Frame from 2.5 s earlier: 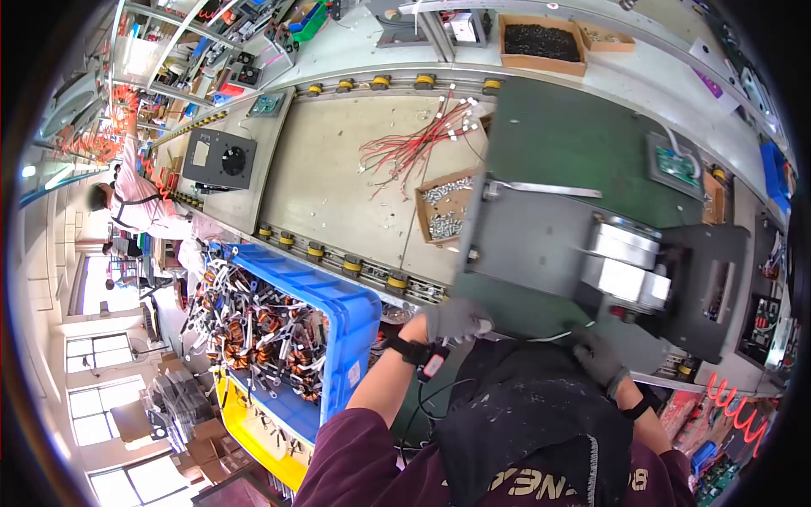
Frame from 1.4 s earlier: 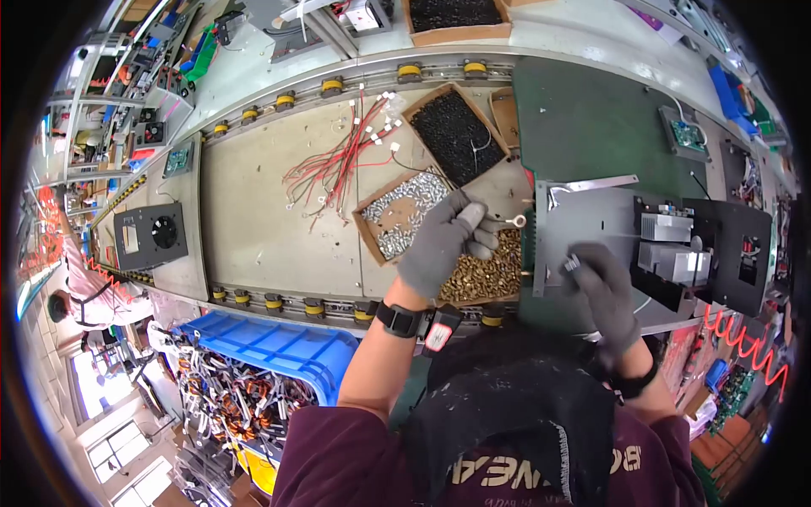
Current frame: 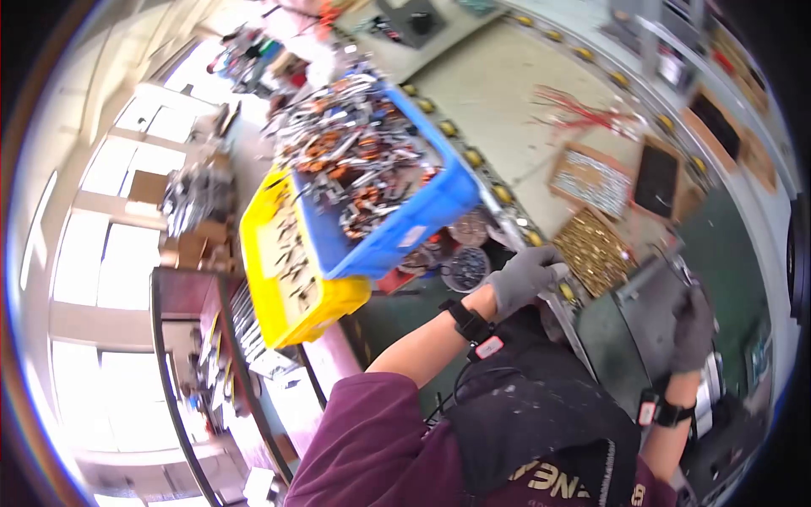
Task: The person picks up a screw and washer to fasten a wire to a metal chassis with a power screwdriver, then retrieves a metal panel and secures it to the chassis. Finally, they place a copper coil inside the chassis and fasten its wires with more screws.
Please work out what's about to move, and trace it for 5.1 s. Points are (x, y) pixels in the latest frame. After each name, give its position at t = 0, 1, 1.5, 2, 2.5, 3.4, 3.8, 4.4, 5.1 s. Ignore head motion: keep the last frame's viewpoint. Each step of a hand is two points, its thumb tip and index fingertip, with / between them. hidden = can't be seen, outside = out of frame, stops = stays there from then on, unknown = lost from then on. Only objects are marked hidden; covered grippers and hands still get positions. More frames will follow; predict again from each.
copper coil with white leads: hidden (296, 150) (427, 52) (649, 93) (728, 234) (653, 253) (637, 244) (642, 249) (644, 251)
silver screw with washer: (691, 281) (677, 218) (659, 169) (701, 279) hidden hidden hidden hidden hidden
left hand: (564, 271)/(561, 273) (300, 151)/(287, 157) (423, 56)/(414, 30) (648, 88)/(650, 59) (725, 229)/(733, 212) (648, 249)/(667, 223) (632, 246)/(647, 219) (638, 251)/(653, 221) (638, 251)/(655, 223)
right hand: (696, 291)/(692, 276) (690, 222)/(687, 216) (658, 178)/(657, 161) (705, 289)/(704, 274) (651, 310)/(659, 302) (600, 360)/(609, 345) (601, 360)/(607, 347) (604, 355)/(603, 350) (599, 349)/(598, 352)

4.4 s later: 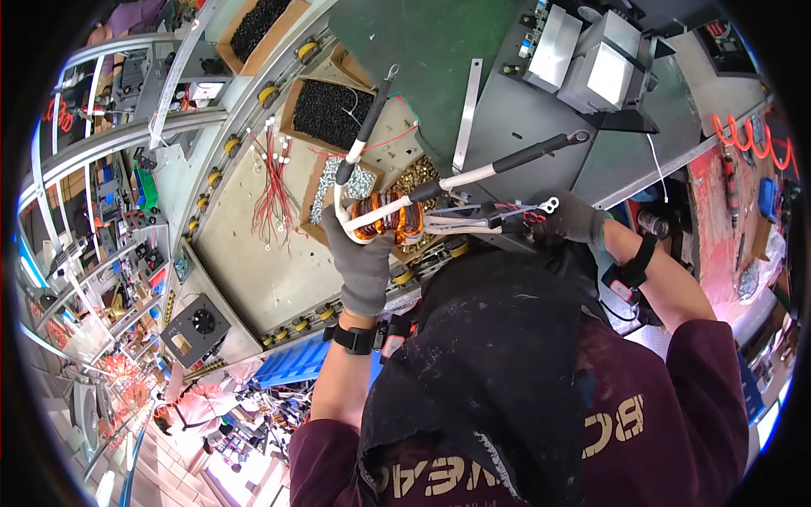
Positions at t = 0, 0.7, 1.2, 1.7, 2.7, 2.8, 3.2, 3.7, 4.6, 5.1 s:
dark metal chassis: (555, 114) (555, 114) (555, 114) (555, 114) (555, 114) (555, 114) (555, 114) (555, 114) (586, 66) (552, 67)
copper coil with white leads: (387, 218) (390, 214) (388, 214) (389, 212) (462, 168) (516, 149) (535, 147) (559, 150) (560, 146) (520, 91)
left hand: (389, 227)/(350, 200) (390, 227)/(352, 195) (388, 228)/(356, 202) (387, 227)/(356, 195) (453, 177)/(427, 126) (507, 160)/(490, 95) (528, 195)/(519, 177) (551, 137)/(553, 131) (555, 145)/(554, 137) (521, 93)/(504, 68)
right hand: (533, 224)/(528, 220) (526, 220)/(532, 216) (522, 219)/(531, 217) (531, 219)/(535, 214) (514, 215)/(492, 171) (529, 202)/(507, 183) (553, 183)/(563, 185) (604, 194)/(592, 189) (637, 37)/(634, 28) outside

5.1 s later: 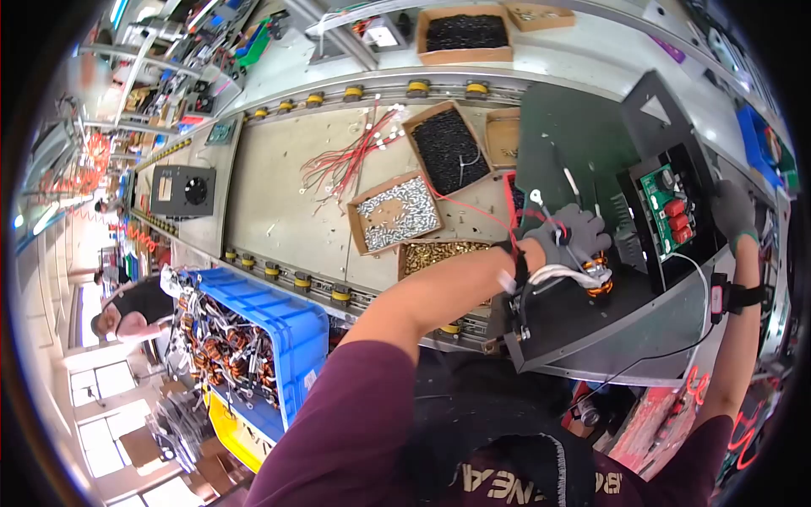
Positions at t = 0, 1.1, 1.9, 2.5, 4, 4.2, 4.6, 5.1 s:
red and black power screwdriver: (670, 420) (670, 420) (679, 423) (659, 431) (608, 371) (611, 367) (613, 365) (617, 362)
left hand: (592, 270)/(596, 246) (390, 207)/(391, 204) (382, 244)/(390, 229) (575, 324)/(576, 317) (565, 272)/(594, 240) (578, 271)/(585, 251) (577, 275)/(588, 254) (579, 279)/(589, 258)
right hand: (719, 195)/(722, 190) (606, 441)/(610, 435) (673, 425)/(674, 418) (639, 443)/(660, 412) (582, 398)/(607, 378) (587, 392)/(613, 373) (590, 390)/(612, 371) (602, 377)/(627, 366)

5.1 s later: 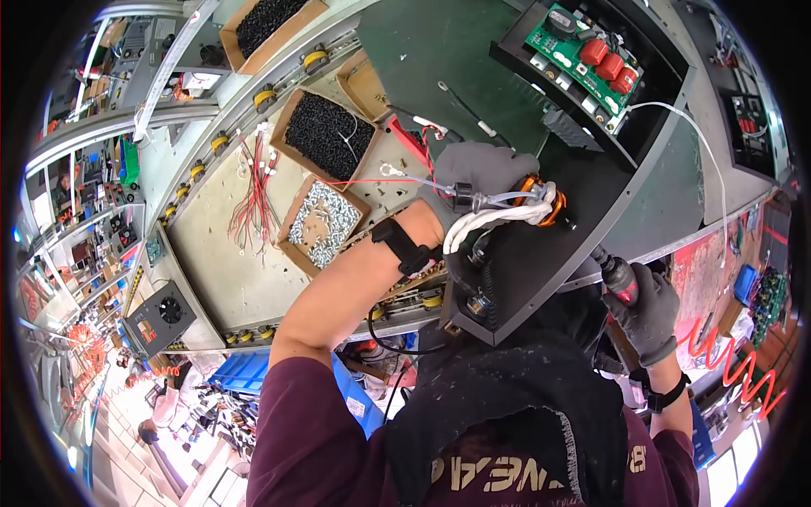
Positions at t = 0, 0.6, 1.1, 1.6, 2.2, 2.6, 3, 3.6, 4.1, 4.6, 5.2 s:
dark metal chassis: (577, 171) (577, 171) (577, 171) (577, 171) (577, 171) (577, 171) (577, 171) (577, 171) (577, 171) (577, 171) (585, 127)
copper coil with white leads: (539, 200) (534, 193) (534, 193) (534, 193) (530, 203) hidden hidden hidden hidden (526, 187) (526, 187)
red and black power screwdriver: (617, 276) (622, 284) (559, 406) (599, 433) (673, 337) (653, 290) (657, 283) (641, 276) (634, 274) (687, 284) hidden
left hand: (524, 201)/(525, 169) (496, 201)/(500, 170) (423, 319)/(451, 297) (532, 362)/(536, 330) (584, 261)/(589, 212) (548, 208)/(557, 185) (540, 202)/(544, 176) (546, 207)/(556, 188) (555, 211)/(562, 192) (253, 200)/(275, 150) (481, 286)/(489, 274)
right hand: (609, 294)/(633, 270) (609, 317)/(643, 274) (558, 424)/(581, 349) (573, 419)/(598, 368) (621, 355)/(636, 304) (601, 309)/(611, 266) (610, 301)/(621, 260) (605, 283)/(622, 256) (604, 279)/(619, 251) (678, 288)/(689, 287) unknown

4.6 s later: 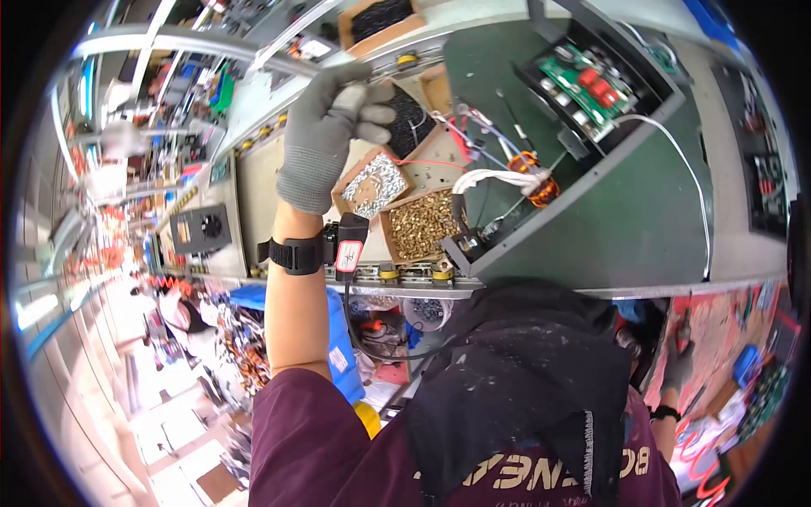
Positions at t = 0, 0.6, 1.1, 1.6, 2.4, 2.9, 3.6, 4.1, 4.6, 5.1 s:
dark metal chassis: (577, 152) (577, 134) (571, 125) (564, 117) (548, 135) (557, 131) (548, 147) (559, 153) stops
silver pneumatic wrench with long socket: hidden hidden hidden hidden (647, 157) (641, 158) (630, 150) (631, 149) (626, 148) (621, 141)
left hand: (358, 85)/(374, 74) (474, 233)/(485, 232) unknown

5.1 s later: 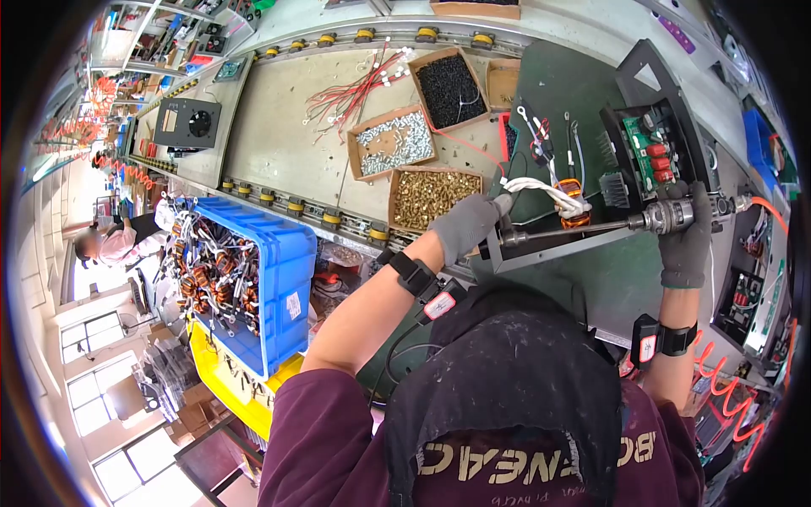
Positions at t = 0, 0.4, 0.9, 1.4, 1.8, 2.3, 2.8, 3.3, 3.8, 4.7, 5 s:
dark metal chassis: (615, 196) (611, 197) (631, 189) (620, 190) (616, 209) (603, 192) (641, 218) stops
flat silver metal strip: hidden hidden hidden hidden hidden (563, 140) (563, 140) (607, 181) (589, 192) (583, 192) (583, 192)
thin red wire with white connector: (469, 144) (469, 144) (469, 144) (469, 144) (469, 144) (469, 144) (518, 137) (584, 130) (501, 326) (517, 260) (517, 260)
left hand: (510, 199)/(502, 229) (511, 208)/(498, 231) (513, 241)/(514, 232) (495, 217)/(502, 220) (483, 216)/(490, 221) (463, 206)/(452, 193) (492, 228)/(499, 194) (581, 215)/(592, 199) (468, 287)/(483, 281) (490, 216)/(492, 200) (487, 217)/(491, 199)

